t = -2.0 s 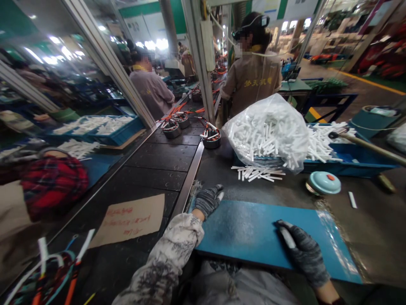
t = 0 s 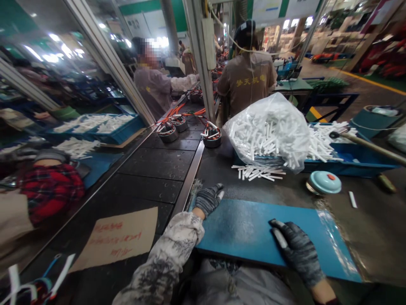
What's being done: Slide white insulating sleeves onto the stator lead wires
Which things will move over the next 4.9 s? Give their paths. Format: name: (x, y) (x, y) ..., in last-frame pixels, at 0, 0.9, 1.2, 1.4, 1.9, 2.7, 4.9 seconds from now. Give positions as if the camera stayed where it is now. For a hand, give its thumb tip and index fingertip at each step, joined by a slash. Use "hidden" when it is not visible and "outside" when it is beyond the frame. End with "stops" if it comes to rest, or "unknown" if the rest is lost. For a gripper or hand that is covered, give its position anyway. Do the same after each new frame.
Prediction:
stator with orange lead wires: (167, 133) (167, 133) (167, 133) (167, 133) (167, 133) (167, 133) (253, 249)
left hand: (222, 192)/(221, 185) (222, 192)/(221, 186) (222, 192)/(222, 186) (222, 192)/(221, 186) (222, 192)/(222, 185) (222, 192)/(221, 186) (232, 232)/(236, 210)
right hand: (275, 231)/(272, 221) (275, 232)/(273, 222) (275, 232)/(273, 222) (276, 231)/(274, 222) (276, 231)/(273, 222) (275, 232)/(273, 223) (268, 225)/(265, 211)

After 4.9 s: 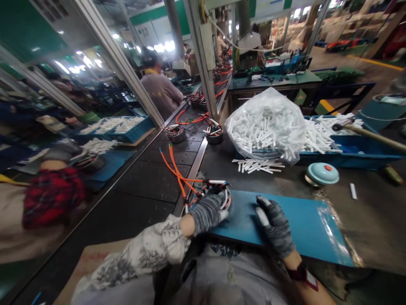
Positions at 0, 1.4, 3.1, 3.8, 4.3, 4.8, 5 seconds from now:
stator with orange lead wires: (217, 199) (224, 212) (220, 196) (220, 193) (222, 190) (219, 190) (218, 190)
left hand: (226, 214)/(231, 196) (224, 188)/(225, 189) (221, 187)/(220, 172) (229, 190)/(231, 186) stops
right hand: (259, 210)/(258, 198) (227, 189)/(226, 192) (255, 175)/(250, 168) (266, 175)/(266, 172) (253, 193)/(251, 190) (244, 198)/(243, 192) (239, 195)/(241, 191)

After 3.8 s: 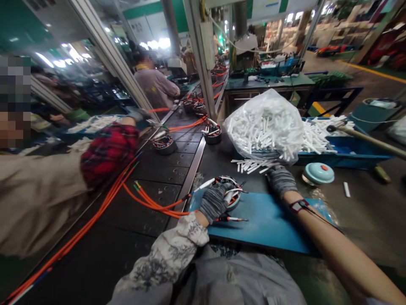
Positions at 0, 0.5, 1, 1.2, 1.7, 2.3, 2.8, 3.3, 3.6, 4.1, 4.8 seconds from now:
white insulating sleeve: hidden (249, 192) (244, 194) (241, 192) (240, 190) (239, 187) (244, 191) stops
white insulating sleeve: hidden hidden hidden hidden hidden hidden hidden hidden (260, 204) (248, 213) (243, 216)
left hand: (230, 191)/(232, 187) (228, 193)/(231, 190) (228, 194)/(231, 189) (228, 193)/(232, 189) (229, 193)/(234, 189) (229, 195)/(233, 191) (227, 205)/(228, 195) (227, 219)/(228, 207) (227, 218)/(230, 206) (227, 218)/(228, 209) (222, 216)/(227, 189)
right hand: (266, 175)/(266, 172) (255, 193)/(252, 190) (246, 198)/(244, 193) (240, 195)/(242, 192) (240, 195)/(241, 192) (236, 187)/(235, 190) (253, 175)/(250, 172) (261, 175)/(261, 173) (257, 201)/(254, 196) (251, 216)/(244, 211) (268, 208)/(261, 205)

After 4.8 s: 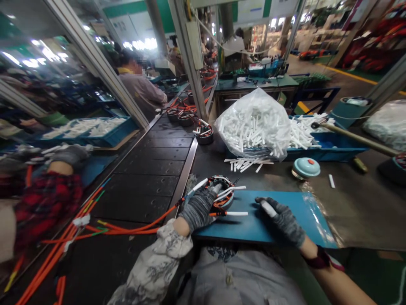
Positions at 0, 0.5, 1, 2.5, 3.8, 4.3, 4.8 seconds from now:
stator with orange lead wires: (218, 193) (193, 187) (142, 186) (88, 226) stops
white insulating sleeve: (239, 188) (204, 169) (140, 166) (95, 198) stops
white insulating sleeve: (237, 213) (217, 182) (154, 164) (133, 172) stops
left hand: (217, 216)/(221, 188) (198, 202)/(195, 183) (154, 180)/(141, 177) (202, 175)/(201, 171) stops
right hand: (262, 204)/(255, 202) (271, 211)/(267, 207) stops

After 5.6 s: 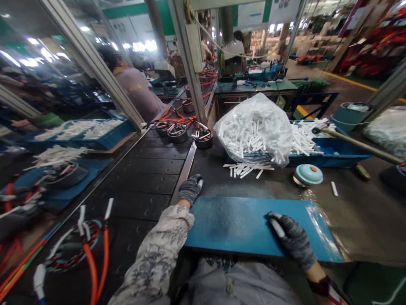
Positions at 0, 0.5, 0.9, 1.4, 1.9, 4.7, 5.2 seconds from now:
stator with orange lead wires: (178, 133) (178, 133) (178, 133) (178, 133) (178, 133) (201, 209) (202, 206)
stator with orange lead wires: (203, 137) (203, 137) (203, 137) (203, 137) (203, 137) (203, 137) (190, 128)
left hand: (201, 181)/(200, 176) (201, 181)/(201, 177) (201, 181)/(200, 177) (201, 181)/(200, 177) (201, 181)/(201, 176) (209, 204)/(215, 186) unknown

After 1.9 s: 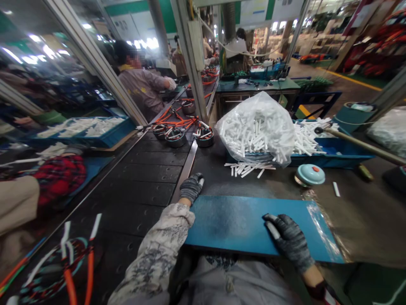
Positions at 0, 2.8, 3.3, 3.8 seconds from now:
stator with orange lead wires: (176, 137) (202, 207) stops
stator with orange lead wires: (205, 137) (205, 137) (192, 127) (176, 115)
left hand: (202, 180)/(202, 175) (210, 202)/(216, 185) unknown

